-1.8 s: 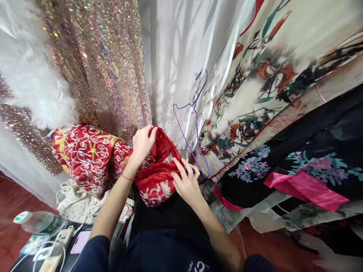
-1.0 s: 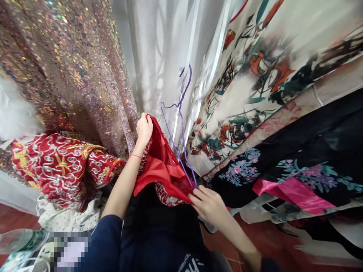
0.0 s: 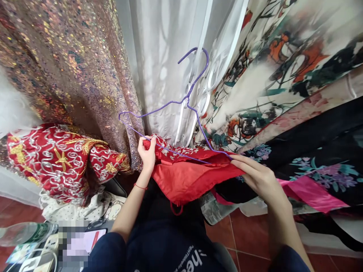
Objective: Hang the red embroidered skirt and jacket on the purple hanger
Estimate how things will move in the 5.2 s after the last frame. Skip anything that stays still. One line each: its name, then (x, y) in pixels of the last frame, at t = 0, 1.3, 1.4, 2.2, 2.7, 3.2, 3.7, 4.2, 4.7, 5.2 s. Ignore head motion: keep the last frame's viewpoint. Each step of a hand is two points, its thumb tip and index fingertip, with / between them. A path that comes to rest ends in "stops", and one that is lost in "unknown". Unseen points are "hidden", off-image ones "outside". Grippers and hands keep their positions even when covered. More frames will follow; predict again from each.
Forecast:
red embroidered skirt: (184, 172) (170, 157) (175, 156) (177, 163) (180, 163) (180, 157) (184, 152) (175, 154) (177, 155) (167, 151)
purple hanger: (183, 121) (175, 114) (176, 115) (180, 112) (182, 113) (186, 114) (188, 112) (189, 109) (194, 97) (190, 105)
left hand: (152, 138)/(150, 142) (149, 132)/(147, 137) (152, 130)/(149, 135) (152, 145)/(145, 141) (147, 149)/(145, 146) (108, 109)/(115, 121) (145, 100)/(138, 109) (132, 121)/(138, 113) (139, 118)/(148, 113) (151, 111)/(143, 113)
right hand: (239, 169)/(226, 163) (193, 135)/(197, 139) (195, 133)/(201, 141) (203, 134)/(206, 141) (208, 137)/(211, 141) (222, 145)/(225, 148) (236, 138)/(230, 139) (200, 145)/(187, 137) (165, 123)/(165, 118) (164, 177)/(156, 148)

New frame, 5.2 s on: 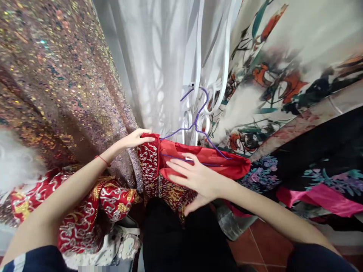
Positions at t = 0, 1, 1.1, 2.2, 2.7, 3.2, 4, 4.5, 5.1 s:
red embroidered skirt: (179, 178) (178, 171) (179, 170) (177, 172) (178, 170) (184, 167) stops
left hand: (156, 138)/(148, 140) (156, 138)/(157, 138) (155, 141)/(158, 140) (154, 142)/(152, 138) (155, 141)/(152, 138) (156, 143)/(152, 140) (157, 143)/(152, 139) (154, 140)/(154, 134) (157, 204)/(158, 203)
right hand: (182, 208)/(168, 176) (162, 140)/(162, 141) (163, 141)/(163, 143) (160, 143)/(156, 144) (153, 109)/(150, 105) (150, 179)/(153, 180) (158, 174)/(158, 174) (154, 171)/(154, 174) (155, 184)/(156, 189)

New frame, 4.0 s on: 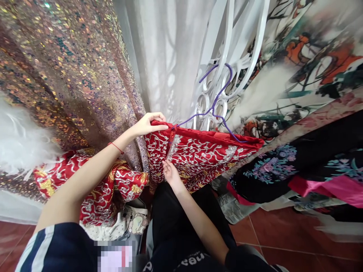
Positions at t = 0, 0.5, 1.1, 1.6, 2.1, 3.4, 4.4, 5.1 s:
red embroidered skirt: (196, 156) (196, 157) (194, 157) (196, 157) (199, 159) (200, 161) (202, 161) (205, 155)
left hand: (169, 129)/(163, 125) (166, 126)/(165, 120) (166, 189)/(166, 188) (164, 175)/(165, 172) (169, 181)/(169, 175) (157, 132)/(158, 130) (175, 142)/(174, 142) (181, 180)/(181, 183)
right hand: (166, 161)/(166, 161) (162, 159)/(162, 161) (164, 170)/(165, 175) (167, 172)/(166, 176) (171, 153)/(169, 157) (254, 135)/(246, 133) (246, 136)/(248, 131) (173, 165)/(171, 165)

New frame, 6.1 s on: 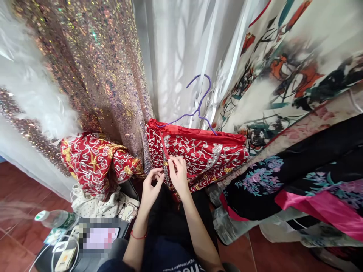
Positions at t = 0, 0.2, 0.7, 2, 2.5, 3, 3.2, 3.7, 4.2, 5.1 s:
left hand: (164, 174)/(162, 170) (166, 172)/(164, 165) (161, 161)/(163, 159) (160, 158)/(156, 152) (163, 159)/(161, 161) (159, 160)/(160, 163) (165, 166)/(164, 171) (164, 161)/(166, 165) (145, 142)/(147, 147) (160, 136)/(161, 137)
right hand: (169, 160)/(166, 160) (165, 161)/(162, 161) (166, 159)/(165, 164) (165, 162)/(161, 160) (168, 160)/(166, 163) (168, 160)/(167, 161) (170, 160)/(170, 160) (168, 162)/(168, 168) (173, 153)/(175, 162) (162, 136)/(160, 139)

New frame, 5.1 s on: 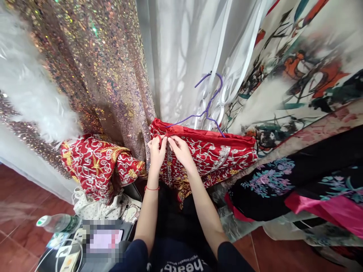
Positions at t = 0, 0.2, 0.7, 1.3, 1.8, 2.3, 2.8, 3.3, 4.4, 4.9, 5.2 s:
red embroidered skirt: (199, 159) (199, 158) (190, 162) (188, 164) (190, 162) (197, 161) (203, 159) (201, 162) (193, 156) (198, 164) (197, 164)
left hand: (165, 138)/(167, 139) (159, 136)/(162, 139) (163, 146)/(166, 147) (150, 134)/(153, 130) (167, 141)/(164, 139) (173, 146)/(170, 142) (169, 138)/(169, 139) (151, 125)/(153, 126) (155, 127)/(158, 124) (149, 129)/(153, 124) (150, 130)/(155, 125)
right hand: (169, 138)/(166, 141) (172, 136)/(167, 140) (169, 152)/(170, 156) (167, 146)/(162, 143) (170, 139)/(165, 138) (172, 141)/(165, 141) (172, 137)/(167, 136) (189, 135)/(185, 136) (225, 134)/(227, 135) (241, 138)/(239, 140) (241, 141)/(241, 142)

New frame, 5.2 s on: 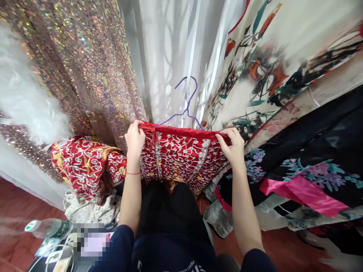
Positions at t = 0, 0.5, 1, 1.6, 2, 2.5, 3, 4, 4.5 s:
red embroidered skirt: (180, 157) (176, 158) (169, 155) (171, 154) (172, 153) (175, 153) (175, 156) (154, 196) (154, 196)
red embroidered jacket: (86, 166) (86, 166) (86, 166) (86, 166) (86, 166) (86, 166) (86, 166) (59, 184) (123, 175)
left hand: (139, 130)/(144, 125) (149, 134)/(148, 131) (141, 139)/(141, 132) (142, 136)/(145, 135) (141, 132)/(142, 133) (140, 128)/(136, 132) (158, 154)/(155, 147) (50, 209)/(31, 198) (100, 134)/(94, 130)
right hand: (219, 135)/(220, 137) (184, 136)/(182, 137) (151, 132)/(152, 135) (165, 144)/(165, 143) (169, 142)/(170, 146) (171, 136)/(172, 140) (160, 148)/(160, 148) (57, 166)/(59, 161) (123, 128)/(129, 120)

